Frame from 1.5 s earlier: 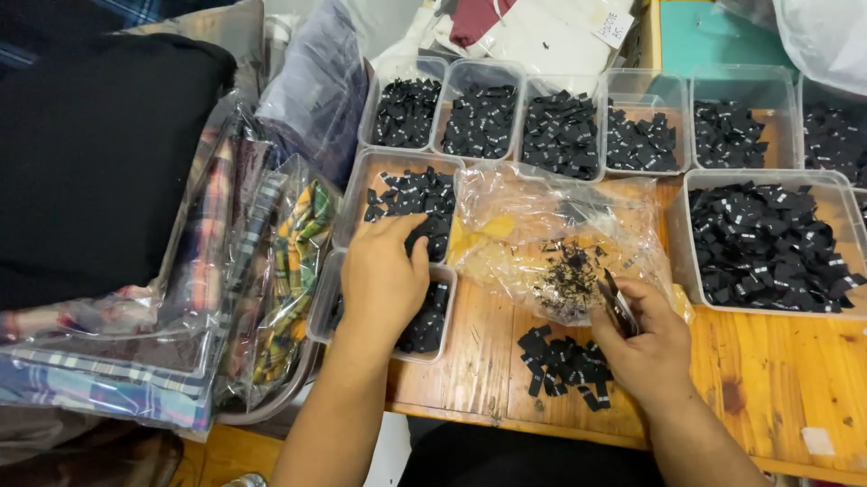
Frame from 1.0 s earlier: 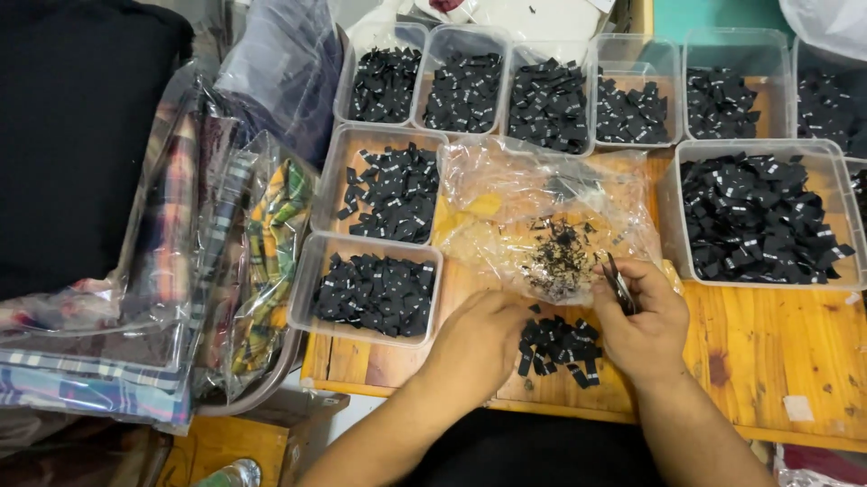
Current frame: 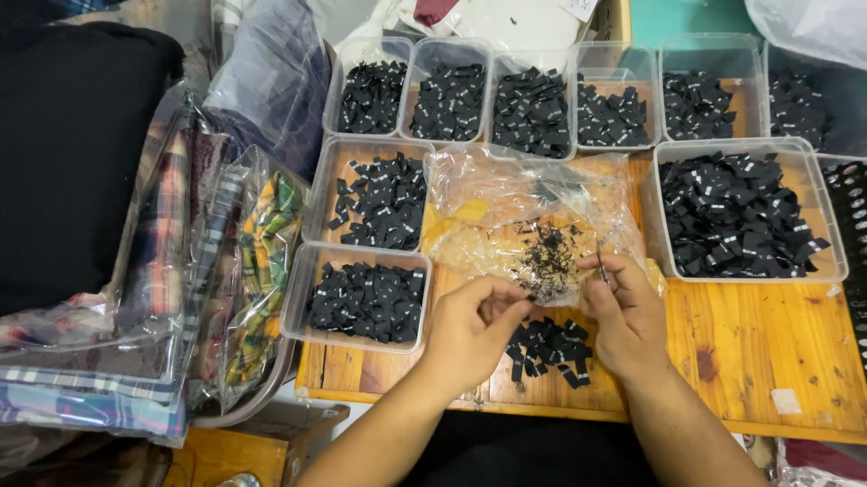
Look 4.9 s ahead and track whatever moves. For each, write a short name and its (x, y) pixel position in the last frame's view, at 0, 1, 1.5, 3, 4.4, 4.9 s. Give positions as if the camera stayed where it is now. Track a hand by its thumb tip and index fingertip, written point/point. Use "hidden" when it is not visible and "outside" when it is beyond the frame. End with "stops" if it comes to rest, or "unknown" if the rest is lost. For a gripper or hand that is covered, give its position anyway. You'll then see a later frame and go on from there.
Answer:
black thread snips: (603, 272) (572, 268) (566, 271) (566, 275) (616, 281) (608, 288)
small black fabric label: (530, 296) (556, 255) (555, 259) (557, 264) (561, 271) (568, 284)
left hand: (528, 305)/(528, 295) (552, 258)/(556, 252) (553, 265)/(554, 257) (557, 272)/(559, 265) (569, 281)/(570, 261) (575, 294)/(575, 264)
right hand: (600, 277)/(580, 265) (587, 283)/(563, 304) (579, 284)/(561, 300) (578, 284)/(559, 299) (595, 278)/(589, 262) (583, 286)/(576, 277)

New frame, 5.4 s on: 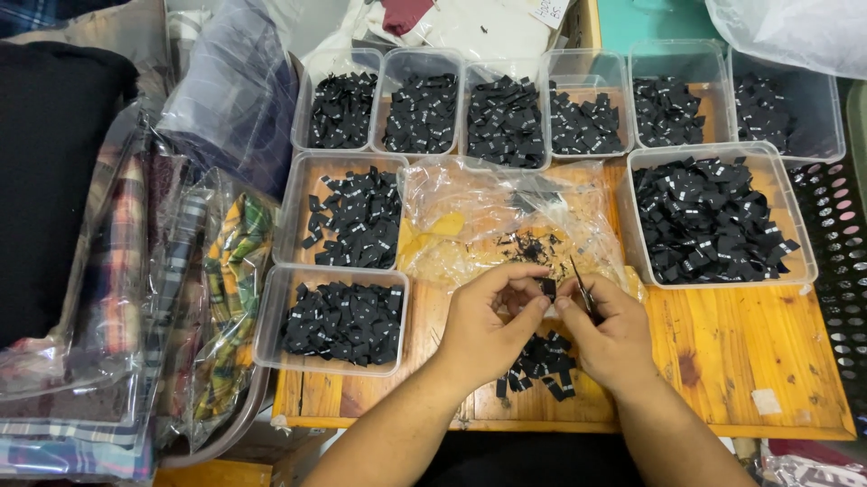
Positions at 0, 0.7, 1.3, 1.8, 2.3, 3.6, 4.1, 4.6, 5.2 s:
black thread snips: (585, 295) (599, 289) (572, 304) (546, 289) (544, 294) (541, 294) (545, 288) (537, 290) (537, 292)
small black fabric label: (549, 288) (556, 297) (540, 287) (533, 278) (534, 284) (530, 285) stops
left hand: (544, 302)/(550, 274) (560, 312)/(552, 277) (532, 281)/(535, 273) (529, 287)/(534, 281) (532, 293)/(533, 287) (529, 288)/(531, 283) (521, 284)/(525, 278) (518, 282)/(521, 275) (524, 288)/(525, 287)
right hand: (561, 297)/(557, 293) (567, 291)/(565, 288) (553, 305)/(540, 304) (557, 308)/(544, 309) (555, 309)/(543, 308) (551, 300)/(543, 318) (565, 293)/(551, 324) (551, 299)/(536, 320) (547, 305)/(544, 323)

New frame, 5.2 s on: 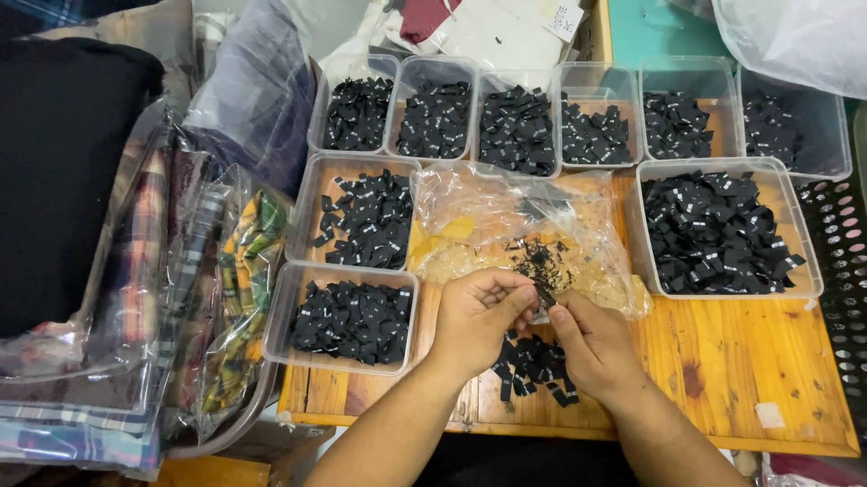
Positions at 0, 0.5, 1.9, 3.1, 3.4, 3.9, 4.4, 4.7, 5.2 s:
black thread snips: (546, 296) (548, 290) (581, 290) (594, 287) (595, 293) stops
small black fabric label: (535, 285) (536, 284) (538, 281) (531, 274) (521, 267) (425, 135) hidden hidden hidden
left hand: (534, 292)/(535, 291) (532, 291)/(534, 290) (529, 289)/(539, 273) (516, 275)/(532, 259) (501, 268)/(518, 250) (423, 139)/(437, 137) (436, 149)/(447, 127) (504, 344)/(520, 325) (487, 351)/(500, 334)
right hand: (556, 309)/(552, 327) (562, 308)/(559, 333) (597, 302)/(560, 277) (578, 302)/(564, 269) (576, 303)/(566, 274) (573, 301)/(565, 270) (570, 298)/(564, 271) (578, 300)/(567, 275) (578, 298)/(570, 273)

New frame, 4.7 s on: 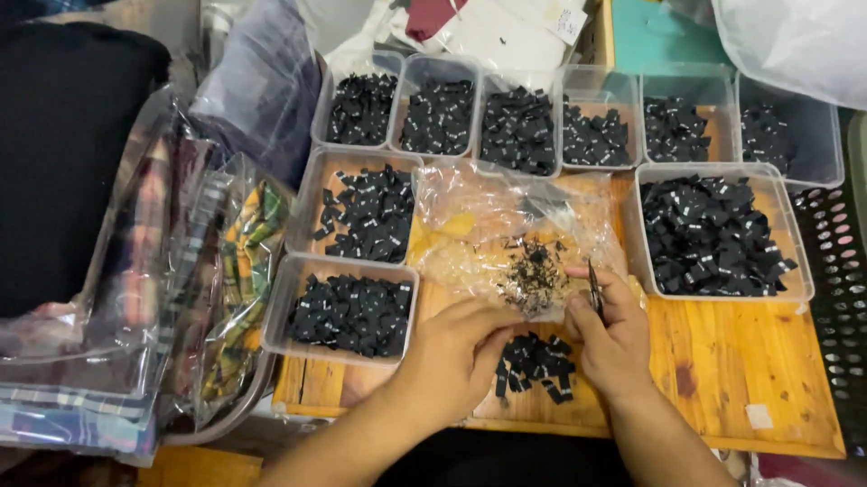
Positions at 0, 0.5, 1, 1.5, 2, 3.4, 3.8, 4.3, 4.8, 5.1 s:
black thread snips: (595, 291) (597, 290) (598, 291) (573, 305) (586, 297) (551, 287) stops
small black fabric label: hidden hidden (492, 336) (521, 318) (544, 299) (543, 270) (545, 275) stops
left hand: (503, 335)/(518, 317) (484, 345)/(497, 328) (483, 343)/(497, 320) (510, 321)/(516, 297) (538, 307)/(541, 277) (536, 277)/(542, 276) (539, 281)/(545, 280) stops
right hand: (575, 296)/(565, 271) (575, 294)/(568, 269) (573, 295)/(564, 271) (546, 314)/(535, 305) (556, 300)/(554, 310) stops

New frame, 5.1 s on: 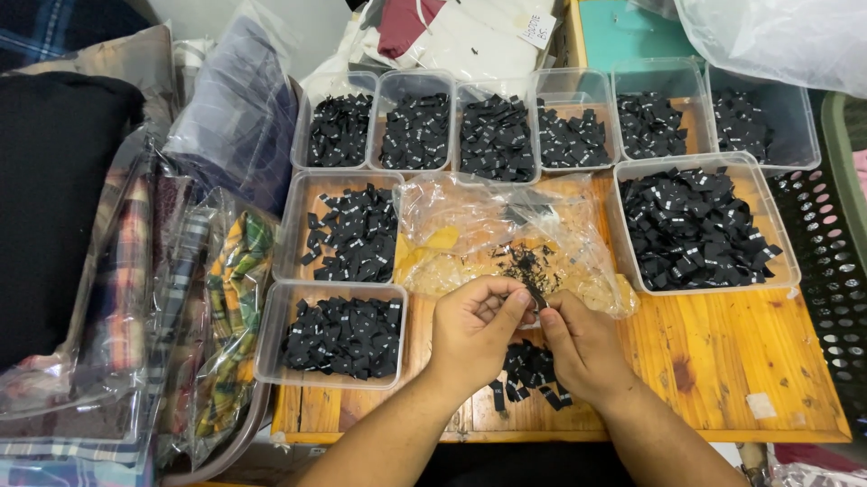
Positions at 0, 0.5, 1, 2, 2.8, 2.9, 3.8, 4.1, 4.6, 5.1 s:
black thread snips: (538, 298) (539, 299) (535, 294) (578, 304) (584, 292) (583, 293) (590, 297) (572, 295) (542, 299) (541, 301)
small black fabric label: (530, 288) (530, 291) (528, 289) (536, 304) (537, 302) (539, 304) (541, 297) (532, 289) stops
left hand: (524, 296)/(529, 297) (527, 299)/(530, 301) (523, 293)/(529, 294) (537, 313)/(538, 262) (530, 313)/(524, 256) (532, 317)/(526, 258) (537, 303)/(539, 295) (524, 295)/(530, 286) stops
right hand: (546, 313)/(538, 323) (545, 315)/(539, 323) (542, 306)/(537, 322) (552, 302)/(547, 293) (561, 301)/(551, 297) (560, 302)/(550, 297) (557, 299)/(552, 290) (585, 299)/(552, 316) (545, 314)/(537, 321) (549, 313)/(541, 326)

